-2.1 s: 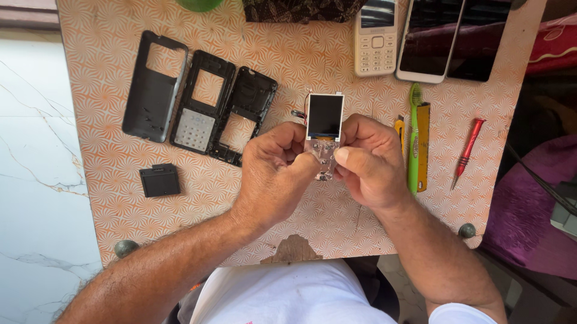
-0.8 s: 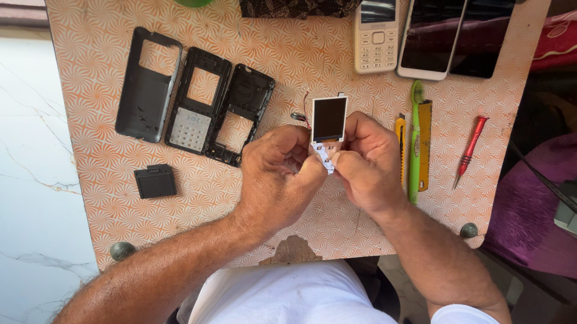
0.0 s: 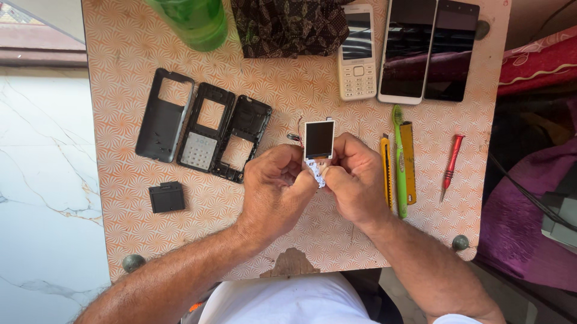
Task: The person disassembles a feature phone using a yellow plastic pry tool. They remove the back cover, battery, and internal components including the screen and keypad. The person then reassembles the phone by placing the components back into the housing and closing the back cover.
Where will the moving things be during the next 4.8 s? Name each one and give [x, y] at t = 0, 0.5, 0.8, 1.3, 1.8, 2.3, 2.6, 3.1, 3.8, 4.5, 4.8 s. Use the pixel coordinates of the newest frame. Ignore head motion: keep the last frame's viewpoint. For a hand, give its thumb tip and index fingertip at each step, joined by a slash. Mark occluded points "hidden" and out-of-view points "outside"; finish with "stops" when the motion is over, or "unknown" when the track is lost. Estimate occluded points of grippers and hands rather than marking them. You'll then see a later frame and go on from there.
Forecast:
phone circuit board with screen: [318, 156] [318, 156] [318, 156] [317, 155] [316, 155] [317, 156] [321, 158] [321, 167] [321, 168] [318, 153] [316, 147]
right hand: [326, 169]/[326, 165] [325, 169]/[325, 166] [325, 169]/[324, 165] [325, 168]/[324, 164] [324, 167]/[323, 163] [335, 163]/[333, 131] [336, 162]/[338, 135] [318, 186]/[334, 171] [321, 187]/[356, 158] [343, 158]/[339, 150] [324, 164]/[324, 154]

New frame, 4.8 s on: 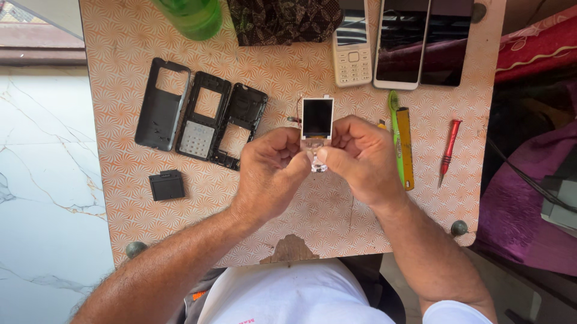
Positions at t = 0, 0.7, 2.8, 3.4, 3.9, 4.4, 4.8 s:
phone circuit board with screen: [316, 135] [307, 132] [308, 148] stops
left hand: [310, 153]/[313, 146] [311, 139]/[302, 139] [301, 143]/[306, 147] [303, 146]/[305, 151] stops
right hand: [324, 152]/[324, 142] [327, 160]/[319, 140] outside outside outside outside/[354, 321] outside/[349, 318]

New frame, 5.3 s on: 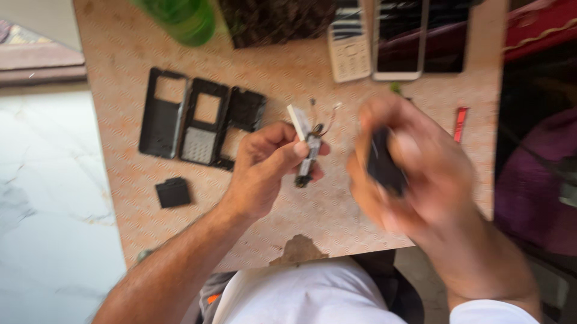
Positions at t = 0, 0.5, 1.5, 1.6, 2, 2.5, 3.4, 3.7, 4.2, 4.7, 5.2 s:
black phone battery: [384, 162] [379, 112] [378, 84] [379, 85] [383, 85] [376, 75] [388, 102] [384, 113] [383, 72] [365, 94] [373, 96]
right hand: [409, 143]/[371, 128] [401, 97]/[376, 79] [396, 82]/[393, 59] [399, 80]/[390, 53] [395, 94]/[389, 47] [367, 104]/[388, 29] [381, 107]/[397, 111] [379, 115]/[389, 131] [400, 77]/[409, 49] [384, 89]/[376, 74] [393, 89]/[373, 64]

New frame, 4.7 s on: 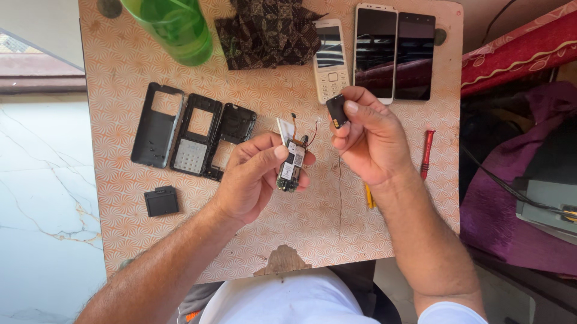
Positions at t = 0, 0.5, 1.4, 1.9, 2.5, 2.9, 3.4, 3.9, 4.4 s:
black phone battery: [337, 111] [344, 112] [319, 142] [305, 145] [295, 148] [291, 151] stops
right hand: [352, 106]/[346, 95] [359, 105]/[344, 87] [337, 137]/[337, 119] [313, 147]/[312, 131] [310, 178]/[304, 143] [300, 185]/[299, 147] [304, 182]/[299, 145] [303, 176]/[301, 144] [304, 177]/[300, 145]

